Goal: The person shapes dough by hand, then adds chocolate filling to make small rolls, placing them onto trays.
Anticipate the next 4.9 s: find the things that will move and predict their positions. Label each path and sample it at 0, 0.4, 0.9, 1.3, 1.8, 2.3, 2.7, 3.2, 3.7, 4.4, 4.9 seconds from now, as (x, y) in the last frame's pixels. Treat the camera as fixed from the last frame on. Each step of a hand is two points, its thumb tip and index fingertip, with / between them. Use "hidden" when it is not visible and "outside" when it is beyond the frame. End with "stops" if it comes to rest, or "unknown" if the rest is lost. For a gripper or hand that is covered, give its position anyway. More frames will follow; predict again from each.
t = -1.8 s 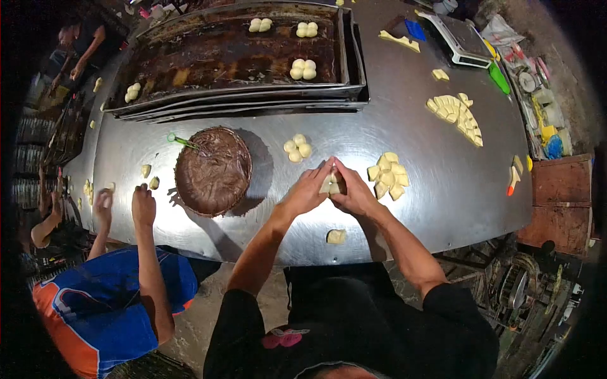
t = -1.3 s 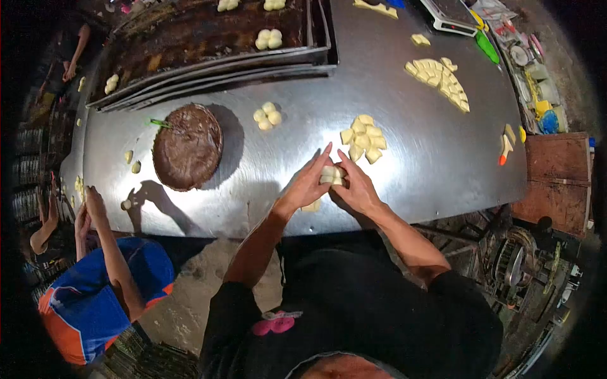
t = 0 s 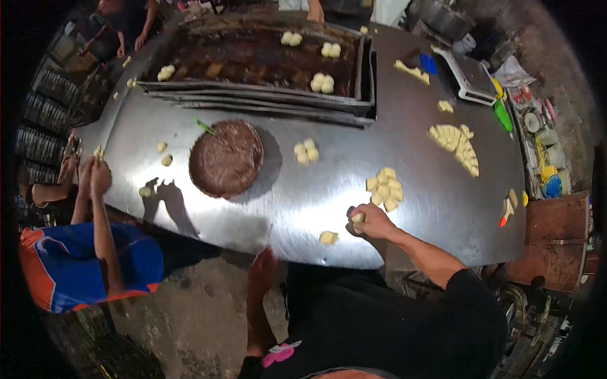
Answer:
four-ball dough cluster: (358, 222) (275, 72) stops
four-ball dough cluster: (306, 152) (306, 152) (306, 152) (313, 158) (336, 200) (337, 198) (284, 124) (238, 70) stops
small dough piece: (328, 238) (328, 238) (328, 238) (328, 238) (328, 238) (310, 244) (300, 237) (286, 226) (299, 230) (372, 231) (327, 211)
left hand: (273, 259)/(269, 249) (239, 248)/(235, 238) (272, 202)/(265, 184) (309, 165)/(304, 142) (307, 221)/(303, 205) (311, 244)/(306, 235) (291, 240)/(291, 228) (270, 225)/(267, 211) (298, 226)/(294, 222) (367, 233)/(366, 225) (340, 228)/(327, 211)
right hand: (355, 221)/(350, 212) (271, 72)/(275, 68) (308, 107)/(295, 100) (318, 156)/(311, 150) (336, 204)/(334, 183) (333, 211)/(327, 200) (280, 123)/(275, 115) (229, 66)/(238, 58) (309, 184)/(306, 177) (375, 234)/(375, 229) (336, 205)/(333, 192)

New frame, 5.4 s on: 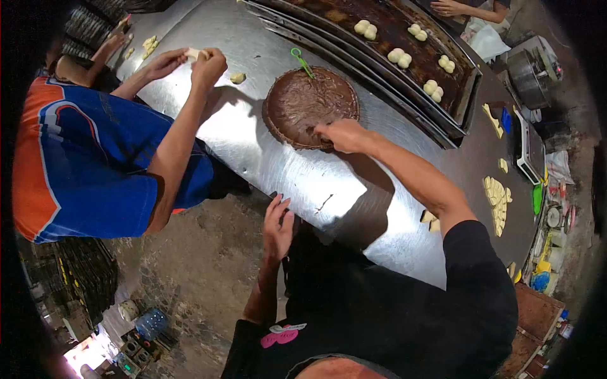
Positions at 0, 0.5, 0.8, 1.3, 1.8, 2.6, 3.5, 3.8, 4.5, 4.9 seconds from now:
small dough piece: (325, 138) (324, 155) (363, 193) (403, 243) (439, 255) hidden (432, 256) (389, 177) stops
small dough piece: hidden hidden hidden (429, 217) (429, 217) (396, 229) (342, 214) (338, 228) (420, 244) (377, 175)
left hand: (290, 213)/(289, 200) (317, 182)/(321, 173) (344, 197)/(345, 192) (398, 242)/(403, 234) (424, 249)/(425, 239) (397, 228)/(397, 218) (342, 213)/(342, 206) (338, 224)/(338, 216) (413, 236)/(417, 234) (373, 226)/(373, 206)
right hand: (334, 139)/(322, 133) (328, 153)/(310, 141) (377, 197)/(367, 177) (417, 246)/(421, 241) (439, 261)/(443, 259) (427, 257)/(428, 256) (434, 257)/(442, 250) (392, 185)/(397, 172) (428, 248)/(427, 235) (372, 180)/(378, 156)

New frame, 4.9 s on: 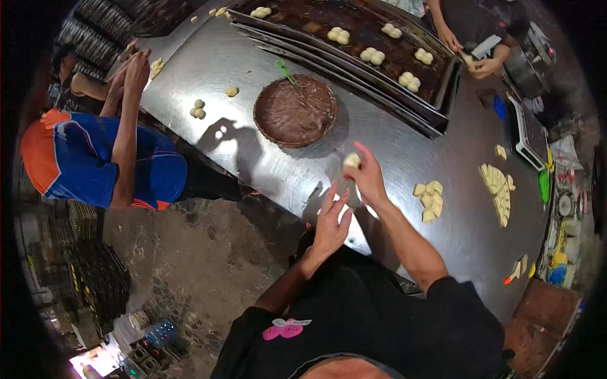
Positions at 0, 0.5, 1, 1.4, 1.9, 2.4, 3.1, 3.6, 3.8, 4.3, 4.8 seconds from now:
small dough piece: (352, 162) (308, 132) (303, 161) (351, 190) (342, 201) (425, 246) (426, 249) (426, 251) (427, 252) (386, 176) (388, 176)
small dough piece: hidden hidden hidden (432, 213) (432, 213) (438, 218) (391, 223) (388, 214) (349, 200) (354, 205) (412, 224)
left hand: (349, 210)/(348, 190) (272, 203)/(272, 194) (292, 168)/(298, 161) (340, 195)/(341, 190) (345, 204)/(346, 195) (427, 216)/(421, 209) (369, 214)/(369, 206) (360, 204)/(360, 198) (330, 195)/(331, 189) (341, 204)/(343, 200) (389, 211)/(393, 205)
right hand: (347, 166)/(352, 145) (306, 131)/(294, 127) (304, 157)/(289, 149) (363, 198)/(362, 176) (351, 210)/(352, 203) (422, 265)/(427, 256) (429, 256)/(429, 255) (440, 233)/(441, 231) (431, 252)/(437, 242) (384, 183)/(392, 163) (407, 219)/(404, 211)

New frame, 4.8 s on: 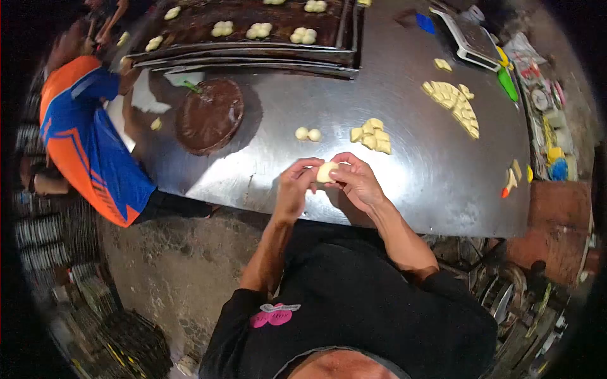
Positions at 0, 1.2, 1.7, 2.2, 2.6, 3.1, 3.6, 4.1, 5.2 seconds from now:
small dough piece: (327, 172) (218, 130) (247, 153) (264, 180) (225, 166) (342, 174) hidden hidden (302, 115)
small dough piece: hidden hidden hidden (355, 134) (355, 134) (355, 134) (362, 140) (334, 169) (252, 188)
left hand: (313, 169)/(317, 160) (217, 176)/(221, 169) (242, 164)/(244, 158) (261, 179)/(262, 168) (225, 167)/(233, 156) (342, 178)/(347, 168) (362, 143)/(358, 142) (318, 175)/(319, 169) (248, 190)/(249, 184)
right hand: (333, 169)/(329, 162) (228, 128)/(217, 129) (263, 160)/(253, 139) (268, 172)/(266, 168) (238, 171)/(234, 163) (350, 178)/(352, 177) (387, 190)/(387, 188) (401, 194)/(401, 193) (298, 118)/(301, 110)

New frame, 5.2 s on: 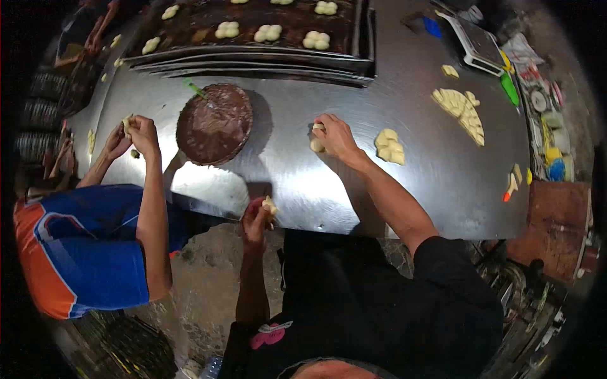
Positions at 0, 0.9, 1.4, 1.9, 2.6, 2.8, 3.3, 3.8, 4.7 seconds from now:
small dough piece: (269, 206) (350, 182) (220, 135) (224, 146) (287, 180) (308, 191) (270, 198) (290, 186) hidden
left hand: (265, 207)/(264, 200) (338, 185)/(342, 171) (263, 205)/(258, 191) (225, 213)/(225, 204) (275, 189)/(279, 181) (301, 199)/(299, 187) (269, 200)/(271, 186) (288, 188)/(295, 177) (381, 159)/(372, 155)
right hand: (315, 131)/(317, 122) (358, 181)/(349, 163) (235, 135)/(216, 127) (233, 143)/(219, 141) (301, 187)/(291, 165) (327, 198)/(314, 179) (281, 199)/(277, 193) (300, 190)/(301, 186) (406, 210)/(406, 209)

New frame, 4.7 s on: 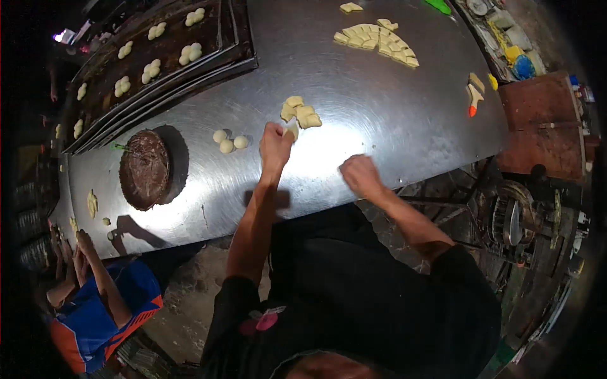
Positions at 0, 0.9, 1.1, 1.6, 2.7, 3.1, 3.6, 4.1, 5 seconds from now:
small dough piece: (290, 132) (263, 195) (263, 195) (263, 195) (263, 195) (263, 195) (261, 201) (202, 232) (176, 251)
four-ball dough cluster: hidden hidden hidden hidden (260, 154) (262, 161) (263, 169) (253, 153) (80, 125)
left hand: (291, 131)/(281, 131) (220, 182)/(216, 174) (210, 149)/(200, 137) (223, 144)/(211, 114) (269, 162)/(259, 125) (242, 180)/(231, 159) (259, 205)/(253, 198) (194, 233)/(196, 227) (165, 251)/(166, 247)
right hand: (344, 171)/(343, 170) (320, 140)/(321, 139) (332, 174)/(329, 167) (228, 134)/(220, 118) (275, 165)/(266, 131) (254, 164)/(252, 129) (273, 174)/(270, 170) (255, 149)/(254, 147) (82, 127)/(80, 115)

